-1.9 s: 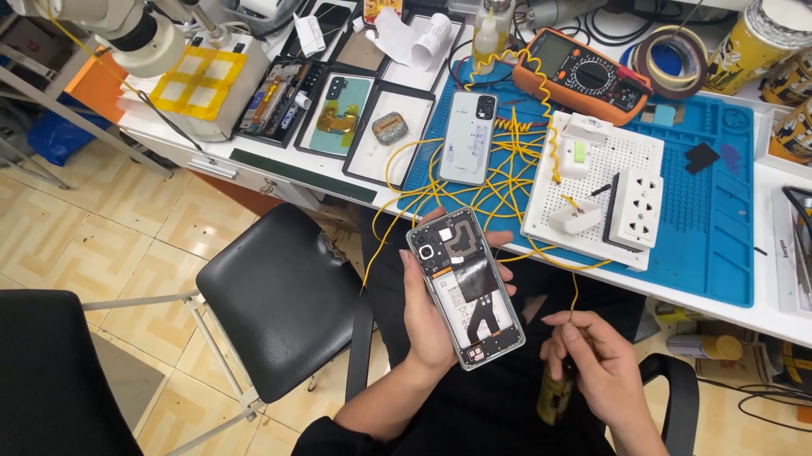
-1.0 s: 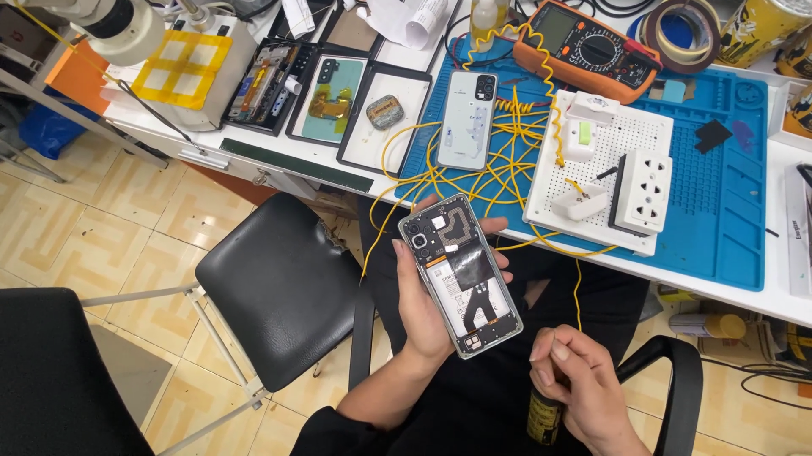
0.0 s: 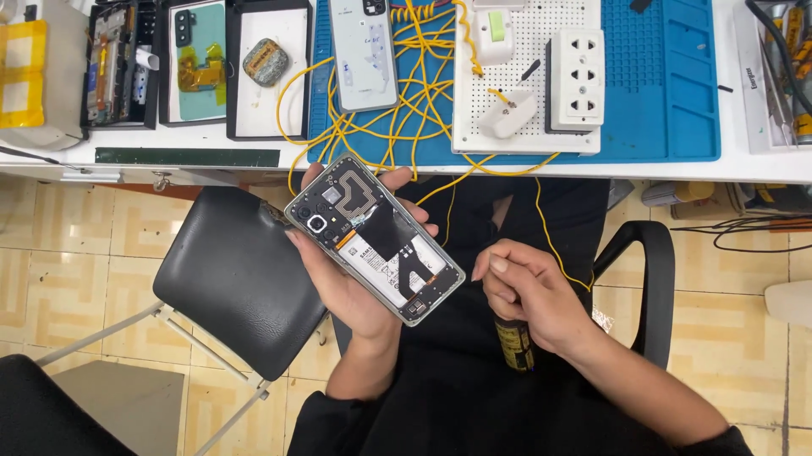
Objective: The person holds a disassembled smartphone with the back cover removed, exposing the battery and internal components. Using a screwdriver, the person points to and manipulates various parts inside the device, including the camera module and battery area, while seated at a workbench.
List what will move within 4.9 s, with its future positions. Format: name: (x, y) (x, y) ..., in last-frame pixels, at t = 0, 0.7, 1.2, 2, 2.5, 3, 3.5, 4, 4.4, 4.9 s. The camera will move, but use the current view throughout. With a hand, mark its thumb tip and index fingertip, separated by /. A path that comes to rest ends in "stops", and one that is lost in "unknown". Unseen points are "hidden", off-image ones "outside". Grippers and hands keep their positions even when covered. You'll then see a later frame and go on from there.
smartphone with exposed internals: (374, 239) (374, 240) (369, 238) (364, 237) (364, 240) (364, 241) (370, 238) (364, 241) (370, 241) (369, 260)
left hand: (291, 233)/(317, 166) (292, 233)/(318, 166) (285, 233)/(309, 163) (282, 235)/(303, 164) (282, 231)/(304, 166) (281, 232)/(304, 163) (283, 230)/(312, 162) (279, 235)/(306, 165) (287, 235)/(312, 165) (283, 262)/(313, 191)
right hand: (493, 259)/(476, 280) (493, 264)/(477, 284) (494, 277)/(481, 288) (505, 274)/(490, 283) (508, 271)/(500, 287) (500, 265)/(490, 279) (501, 276)/(489, 290) (511, 255)/(497, 261) (524, 243)/(531, 272) (544, 256)/(503, 293)

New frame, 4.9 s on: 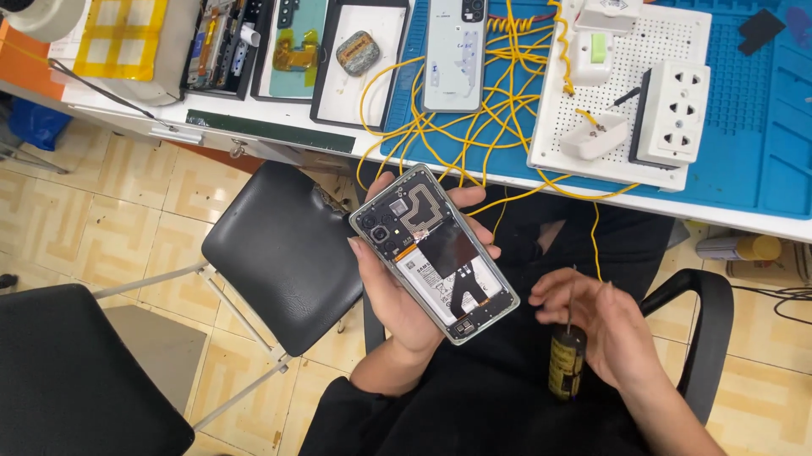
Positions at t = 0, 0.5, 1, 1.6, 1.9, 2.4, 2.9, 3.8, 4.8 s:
smartphone with exposed internals: (434, 255) (450, 269) (453, 266) (457, 265) (461, 266) (461, 264) (467, 267) (473, 268) (482, 273)
black and yellow screwdriver: (568, 346) (579, 339) (562, 343) (556, 338) (553, 335) (553, 333) (554, 329) (555, 325) (559, 320)
left hand: (354, 241)/(392, 179) (369, 274)/(408, 203) (374, 274)/(414, 206) (383, 273)/(420, 205) (387, 275)/(421, 207) (387, 274)/(421, 206) (393, 275)/(431, 207) (402, 275)/(439, 212) (413, 277)/(454, 218)
right hand: (603, 285)/(550, 314) (568, 353)/(551, 292) (549, 353)/(532, 288) (543, 349)/(536, 275) (538, 346)/(531, 273) (536, 345)/(533, 270) (537, 343)/(535, 268) (538, 338)/(538, 262) (540, 332)/(542, 255)

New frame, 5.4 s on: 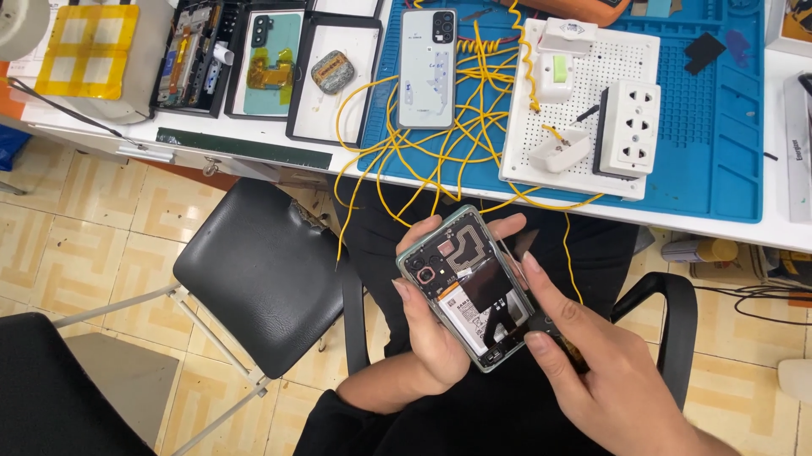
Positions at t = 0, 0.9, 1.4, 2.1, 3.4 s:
smartphone with exposed internals: (468, 286) (478, 288) (471, 284) (474, 284) (491, 289)
left hand: (400, 282)/(442, 229) (409, 294)/(454, 236) (403, 286)/(447, 228) (408, 287)/(450, 230) (425, 278)/(474, 227)

